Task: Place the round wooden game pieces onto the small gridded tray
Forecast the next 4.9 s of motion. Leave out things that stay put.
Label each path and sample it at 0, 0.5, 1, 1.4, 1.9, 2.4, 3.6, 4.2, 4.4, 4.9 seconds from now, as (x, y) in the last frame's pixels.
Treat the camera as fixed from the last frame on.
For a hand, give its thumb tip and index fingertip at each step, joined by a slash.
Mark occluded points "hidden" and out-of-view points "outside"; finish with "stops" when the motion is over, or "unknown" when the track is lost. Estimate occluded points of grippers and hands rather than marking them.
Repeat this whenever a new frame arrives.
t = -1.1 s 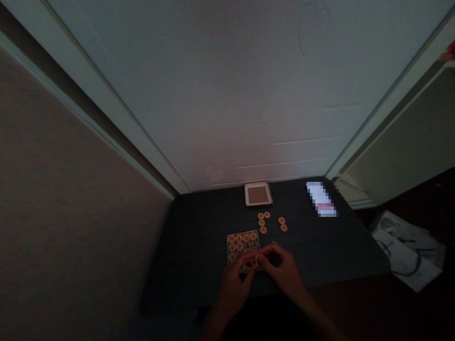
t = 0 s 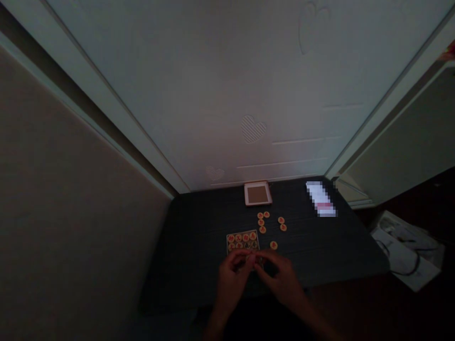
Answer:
round wooden game piece: (252, 259) (254, 256) (257, 258) (254, 260) (249, 256) (242, 255) hidden hidden hidden hidden
round wooden game piece: (274, 245) (274, 245) (274, 245) (274, 245) (274, 245) (274, 245) (274, 245) (274, 245) (272, 247) (257, 258)
left hand: (254, 255)/(253, 255) (253, 259)/(255, 253) (257, 266)/(259, 258) (255, 268)/(255, 258) (248, 262)/(249, 254) (229, 257)/(229, 251) (233, 260)/(235, 251) (237, 252)/(240, 249) (245, 254)/(247, 251) (262, 260)/(263, 258)
right hand: (255, 267)/(251, 257) (258, 262)/(254, 253) (257, 259)/(255, 257) (254, 259)/(254, 259) (251, 258)/(248, 255) (244, 255)/(242, 255) (243, 257)/(241, 258) (274, 252)/(271, 244) (273, 251)/(269, 243) (262, 273)/(253, 261)

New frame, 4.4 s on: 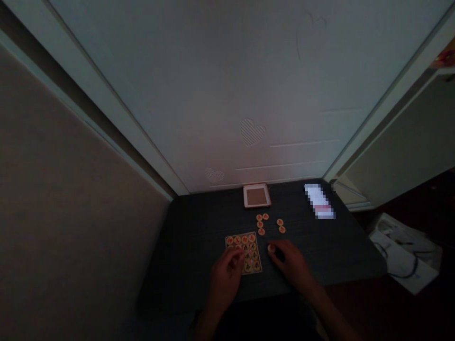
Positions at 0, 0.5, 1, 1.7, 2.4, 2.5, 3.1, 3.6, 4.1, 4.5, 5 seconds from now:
round wooden game piece: (271, 249) (256, 260) (258, 263) (257, 261) (259, 262) (259, 262) (258, 260) (258, 259) (257, 261) stops
left hand: (244, 256)/(246, 253) (261, 262)/(262, 260) (256, 260)/(261, 257) (256, 262)/(257, 259) (261, 268)/(261, 258) (261, 268)/(260, 258) (260, 266)/(261, 256) (259, 266)/(260, 254) (258, 267)/(259, 258) (256, 264)/(259, 258) (253, 260)/(255, 262)
right hand: (272, 253)/(268, 245) (261, 275)/(252, 263) (259, 271)/(253, 260) (259, 266)/(254, 258) (262, 256)/(260, 261) (262, 256)/(259, 262) (262, 260)/(259, 258) (263, 259)/(259, 257) (262, 263)/(257, 258) (261, 264)/(256, 259) (256, 270)/(253, 260)

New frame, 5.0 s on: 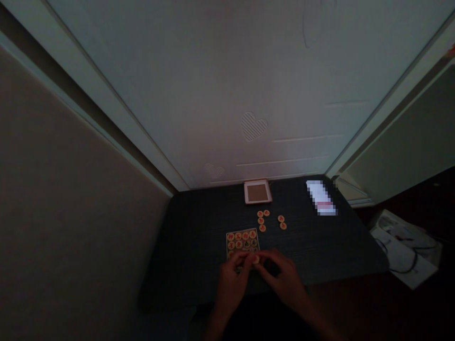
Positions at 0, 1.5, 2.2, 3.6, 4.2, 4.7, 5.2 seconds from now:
round wooden game piece: (267, 213) (267, 213) (267, 213) (267, 213) (266, 215) (264, 266) (269, 275)
left hand: (254, 256)/(256, 258) (261, 267)/(262, 256) (233, 257)/(232, 252) (230, 254)/(227, 252) (229, 258)/(227, 255) (259, 272)/(260, 265) (269, 273)/(271, 270)
right hand: (257, 266)/(254, 256) (263, 255)/(260, 258) (254, 255)/(251, 254) (258, 243)/(254, 242) (267, 219)/(266, 219) (270, 275)/(264, 263) (272, 282)/(268, 270)

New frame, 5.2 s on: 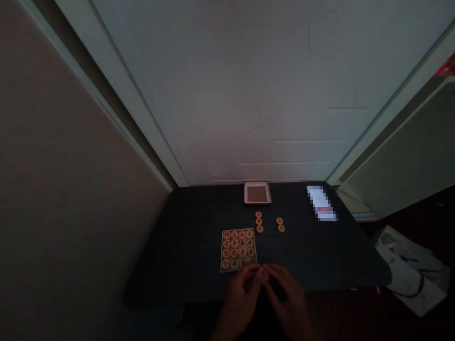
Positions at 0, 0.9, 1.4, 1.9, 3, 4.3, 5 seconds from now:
right hand: (267, 283)/(263, 270) (267, 274)/(263, 275) (266, 273)/(263, 272) (266, 273)/(263, 270) (269, 271)/(267, 274) (265, 285)/(262, 273) (269, 277)/(264, 267)

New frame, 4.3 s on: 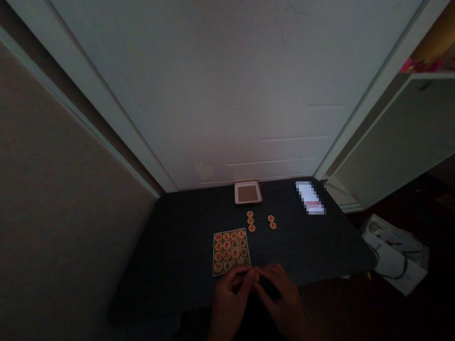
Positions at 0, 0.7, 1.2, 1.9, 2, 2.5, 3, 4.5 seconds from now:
round wooden game piece: (255, 275) (257, 272) (257, 274) (268, 256) (269, 251) (257, 251) (248, 241) (236, 244)
left hand: (255, 272)/(256, 274) (258, 279)/(258, 268) (259, 281)/(259, 270) (211, 259)/(211, 254) stops
right hand: (257, 285)/(254, 274) (261, 276)/(256, 267) (260, 274)/(256, 270) (270, 257)/(268, 254) (270, 254)/(269, 250) (256, 254)/(259, 251) (248, 242)/(247, 241) (237, 244)/(235, 245)

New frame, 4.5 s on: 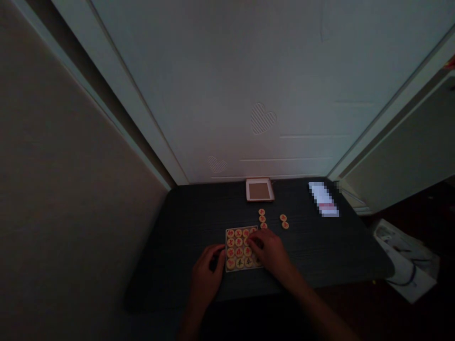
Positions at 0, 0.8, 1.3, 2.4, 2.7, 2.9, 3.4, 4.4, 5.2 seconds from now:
round wooden game piece: (285, 224) (285, 224) (285, 224) (272, 256) (266, 266) (264, 269) (268, 269) stops
left hand: (225, 252)/(226, 247) (224, 252)/(226, 247) (225, 252)/(226, 248) (230, 261)/(231, 259) (265, 270)/(264, 265) (268, 271)/(266, 268) (266, 269)/(267, 262) (268, 271)/(267, 261) (269, 274)/(269, 264)
right hand: (250, 241)/(248, 242) (252, 256)/(247, 250) (257, 253)/(253, 249) (274, 263)/(273, 255) (270, 279)/(267, 269) (270, 282)/(266, 270) (269, 278)/(265, 263) (273, 273)/(266, 260) (274, 275)/(267, 264)

